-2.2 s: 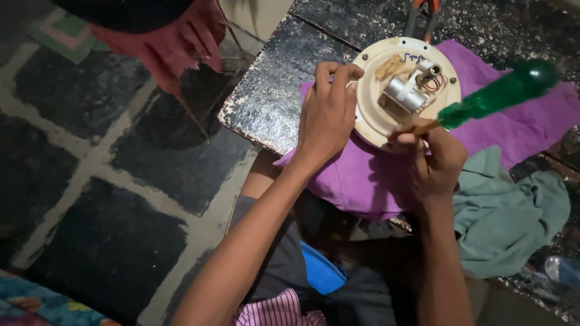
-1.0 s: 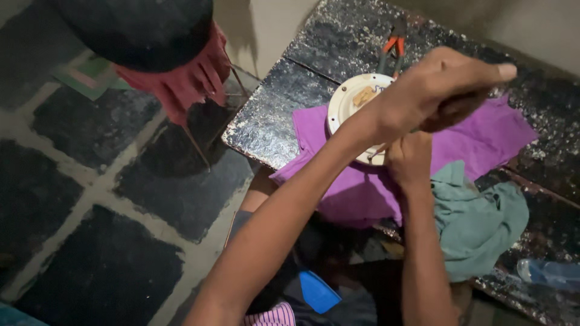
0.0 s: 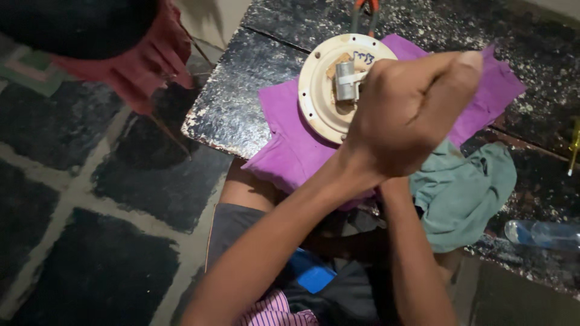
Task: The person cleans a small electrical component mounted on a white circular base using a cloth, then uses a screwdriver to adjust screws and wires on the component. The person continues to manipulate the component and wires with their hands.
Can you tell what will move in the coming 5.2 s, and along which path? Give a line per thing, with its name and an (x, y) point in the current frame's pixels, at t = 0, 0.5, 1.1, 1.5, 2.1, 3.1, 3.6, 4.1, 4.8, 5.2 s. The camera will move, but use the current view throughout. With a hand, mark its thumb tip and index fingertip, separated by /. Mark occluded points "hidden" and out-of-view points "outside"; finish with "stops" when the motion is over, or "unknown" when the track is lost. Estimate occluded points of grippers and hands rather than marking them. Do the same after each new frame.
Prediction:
white circular fan motor housing: (349, 89) (361, 86) (361, 71) (355, 83) (363, 93) (388, 91) (386, 88) (376, 98) stops
green-handled screwdriver: hidden hidden hidden hidden hidden hidden (372, 25) hidden hidden (338, 16)
left hand: (474, 61)/(448, 111) (480, 78)/(453, 123) (445, 63)/(416, 115) (425, 70)/(404, 111) (431, 54)/(402, 92) outside/(376, 43) outside outside outside (360, 33)/(364, 25)
right hand: (372, 110)/(377, 95) (368, 105)/(370, 95) (414, 11)/(407, 16) (389, 45)/(378, 71) (408, 68)/(401, 82) (421, 71)/(403, 102) (427, 77)/(410, 89) (426, 86)/(413, 89) (430, 91)/(417, 94) (447, 86)/(412, 82)

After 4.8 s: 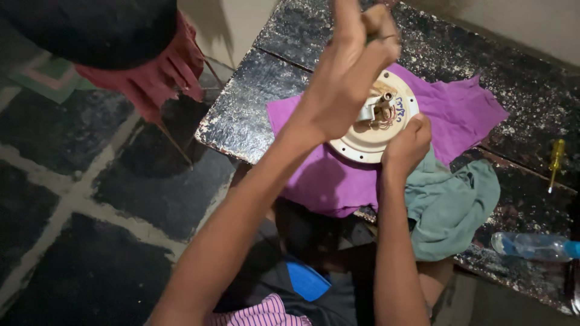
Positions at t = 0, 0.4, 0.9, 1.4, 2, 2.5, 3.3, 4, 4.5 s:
white circular fan motor housing: (373, 118) (370, 119) (366, 118) (362, 118) (365, 95) (374, 77) (369, 88) (371, 94) (371, 97)
green-handled screwdriver: hidden (341, 54) (337, 50) (323, 32) (399, 49) (380, 38) (366, 41) (366, 43) (358, 51)
left hand: (397, 36)/(380, 6) (358, 67)/(361, 61) (371, 55)/(356, 46) (349, 19)/(358, 24) (355, 110)/(352, 98) (353, 135)/(342, 77) (349, 141)/(325, 73) (351, 142)/(320, 75) (348, 140)/(331, 88)
right hand: (420, 118)/(410, 119) (434, 113)/(405, 109) (431, 113)/(402, 111) (422, 116)/(408, 113) (433, 22)/outside (396, 6)/outside (380, 28)/outside (381, 31)/outside (371, 38)/(358, 16)

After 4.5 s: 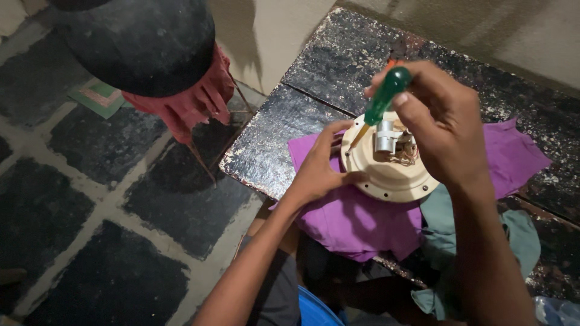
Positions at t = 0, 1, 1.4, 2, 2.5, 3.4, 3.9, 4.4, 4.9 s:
green-handled screwdriver: (380, 107) (410, 93) (404, 99) (406, 102) (409, 99) (388, 89) (381, 93) (387, 94) (397, 94)
left hand: (366, 181)/(351, 126) (353, 151)/(357, 145) (347, 147)/(355, 147) (340, 149)/(351, 138) (337, 151)/(352, 141) (352, 151)/(352, 148) stops
right hand: (394, 97)/(382, 73) (406, 82)/(410, 43) (409, 87)/(408, 59) (398, 90)/(404, 63) (405, 93)/(402, 43) (373, 93)/(385, 55) (396, 86)/(395, 54) (397, 78)/(401, 42) (401, 83)/(401, 32)

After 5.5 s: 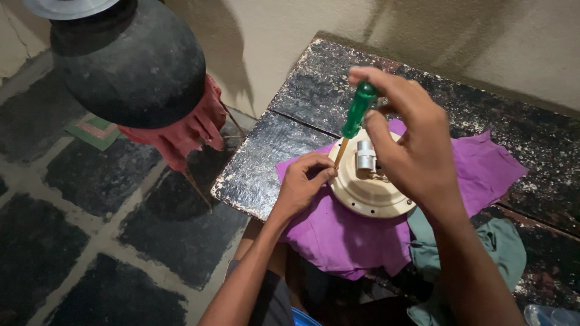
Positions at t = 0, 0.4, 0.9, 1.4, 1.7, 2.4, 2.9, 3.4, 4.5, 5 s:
green-handled screwdriver: (355, 118) (360, 119) (359, 123) (366, 127) (362, 121) (364, 127) (365, 122) (367, 117) (377, 118) (391, 111)
right hand: (370, 111)/(356, 67) (352, 111)/(360, 65) (349, 118)/(358, 70) (351, 118)/(362, 86) (371, 108)/(364, 71) (365, 120)/(362, 64) (365, 108)/(359, 76) (344, 116)/(369, 49) (360, 104)/(376, 56) (376, 96)/(396, 49)

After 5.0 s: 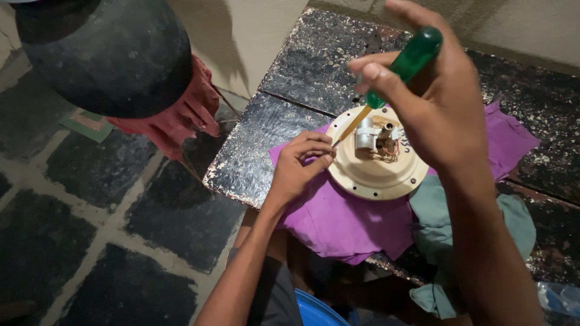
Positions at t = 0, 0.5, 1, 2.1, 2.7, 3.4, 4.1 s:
green-handled screwdriver: (388, 85) (402, 78) (444, 87) (433, 93) (428, 94) (434, 97) (433, 102)
small metal screw: (332, 150) (329, 158) (329, 158) (328, 156) (330, 157) (327, 161) (326, 160)
left hand: (329, 160)/(333, 151) (325, 153)/(327, 143) (322, 148)/(325, 143) (325, 155)/(330, 143) (327, 157)/(335, 146) (325, 162)/(333, 156) (320, 161)/(327, 155)
right hand: (370, 69)/(392, 8) (390, 57)/outside (436, 40)/outside (422, 52)/(431, 10) (414, 54)/(425, 10) (422, 47)/(437, 13) (426, 58)/(433, 40)

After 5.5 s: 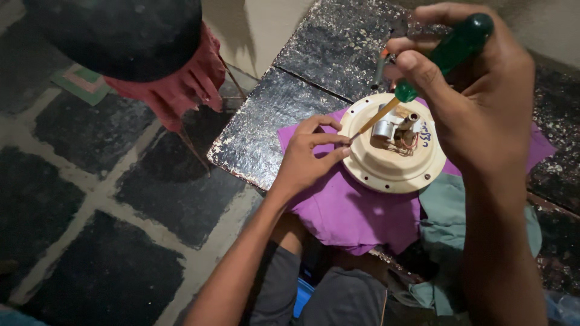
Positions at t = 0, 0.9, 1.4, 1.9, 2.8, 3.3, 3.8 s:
green-handled screwdriver: (419, 80) (406, 80) (407, 79) (414, 78) (409, 82) (394, 90) (391, 86)
right hand: (407, 54)/(424, 17) (405, 51)/(416, 13) (407, 53)/(421, 12) (417, 53)/(431, 12) (408, 58)/(417, 19) (384, 82)/(395, 26) (381, 69)/outside

